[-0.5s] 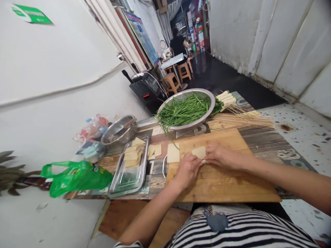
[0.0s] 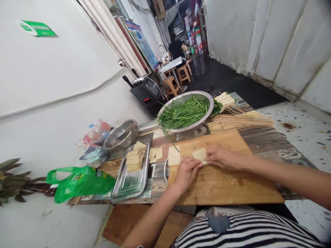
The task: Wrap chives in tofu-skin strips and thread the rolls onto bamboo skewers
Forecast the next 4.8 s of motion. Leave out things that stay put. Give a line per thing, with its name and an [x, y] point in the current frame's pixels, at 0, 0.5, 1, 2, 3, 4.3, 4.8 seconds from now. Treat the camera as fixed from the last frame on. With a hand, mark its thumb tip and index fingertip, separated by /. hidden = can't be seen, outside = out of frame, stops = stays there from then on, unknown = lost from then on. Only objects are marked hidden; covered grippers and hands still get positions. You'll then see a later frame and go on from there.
tofu-skin strip: [200, 156] [201, 157] [200, 156] [198, 154] [198, 150] [202, 149] [202, 148]
left hand: [202, 164]/[203, 165] [201, 162]/[203, 165] [200, 163]/[201, 162] [201, 160]/[202, 162] [198, 152]/[198, 152] [200, 151]/[201, 151] [200, 150]/[202, 150]
right hand: [206, 162]/[209, 167] [206, 159]/[209, 163] [203, 161]/[211, 165] [201, 157]/[208, 160] [198, 151]/[204, 154] [224, 126]/[225, 121] [228, 136]/[230, 137]

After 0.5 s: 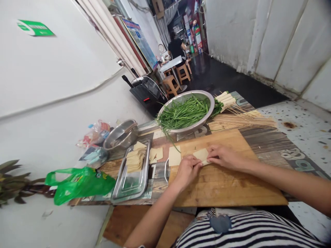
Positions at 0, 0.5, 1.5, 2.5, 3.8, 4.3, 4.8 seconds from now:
tofu-skin strip: [202, 157] [201, 156] [199, 154] [198, 150] [202, 150] stops
left hand: [203, 163]/[204, 166] [202, 164]/[203, 162] [203, 160]/[203, 163] [199, 152]/[199, 152] [201, 151]/[202, 151] [201, 150]/[203, 150] [202, 150]/[203, 153]
right hand: [208, 160]/[210, 164] [205, 162]/[212, 166] [202, 158]/[209, 160] [199, 152]/[205, 154] [226, 126]/[227, 121] [229, 136]/[231, 137] [225, 169]/[220, 169]

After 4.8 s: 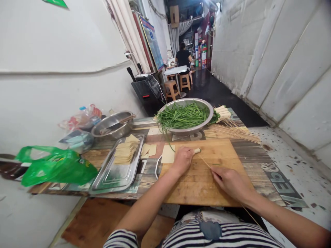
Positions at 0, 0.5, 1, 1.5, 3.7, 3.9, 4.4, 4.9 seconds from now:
tofu-skin strip: [195, 152] [196, 151] [196, 151] [196, 151] [212, 146] stops
tofu-skin strip: [168, 154] [168, 154] [168, 154] [168, 154] [195, 171] stops
bamboo skewer: [228, 189] [227, 188] [225, 185] [215, 173] [235, 155] stops
left hand: [195, 152]/[195, 155] [196, 151]/[196, 155] [195, 151]/[197, 154] [196, 151]/[197, 155] [196, 188]/[196, 176] [193, 184]/[194, 176] [186, 180]/[190, 173] [170, 137]/[176, 131]
right hand: [214, 172]/[209, 173] [213, 170]/[208, 171] [210, 168]/[207, 170] [202, 156]/[202, 159] [199, 127]/[199, 129] [195, 118]/[195, 119] [193, 119]/[193, 121] [192, 100]/[193, 102]

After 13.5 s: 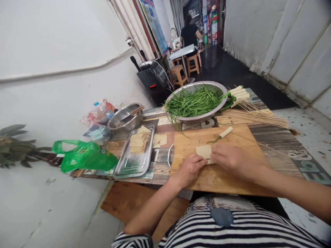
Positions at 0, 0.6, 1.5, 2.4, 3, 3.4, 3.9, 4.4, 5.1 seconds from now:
tofu-skin strip: [204, 154] [203, 152] [204, 151] [202, 150] [204, 149] [202, 149] stops
left hand: [202, 164]/[209, 163] [207, 163]/[207, 164] [206, 160]/[207, 162] [205, 160]/[204, 160] [206, 156]/[202, 162] [205, 158]/[203, 159] [205, 155]/[203, 157] [205, 152]/[203, 155] [205, 151]/[203, 152]

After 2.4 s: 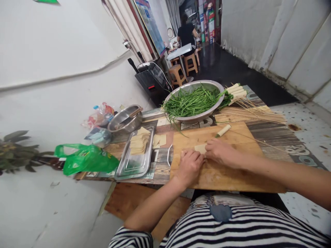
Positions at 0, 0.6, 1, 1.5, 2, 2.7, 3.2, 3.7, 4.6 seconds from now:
tofu-skin strip: [223, 131] [223, 131] [223, 131] [223, 131] [223, 131] [223, 131] [223, 131] [221, 140] [215, 159]
tofu-skin strip: [201, 149] [203, 148] [201, 148] [201, 147] [202, 147] [202, 146] [202, 144] [205, 143] [206, 142]
small bunch of chives: [217, 136] [217, 136] hidden hidden hidden hidden hidden hidden [204, 167]
bamboo skewer: [253, 140] [253, 140] [253, 140] [253, 140] [253, 140] [253, 140] [253, 140] [249, 150] [240, 170]
left hand: [204, 159]/[203, 159] [205, 154]/[201, 161] [204, 157]/[203, 158] [204, 154]/[203, 156] [204, 151]/[202, 154] [204, 150]/[202, 151] [202, 145]/[200, 148] stops
right hand: [203, 156]/[211, 159] [205, 156]/[208, 157] [204, 154]/[209, 157] [205, 153]/[209, 155] [204, 150]/[207, 153] [203, 145]/[209, 151] [202, 145]/[207, 148] unknown

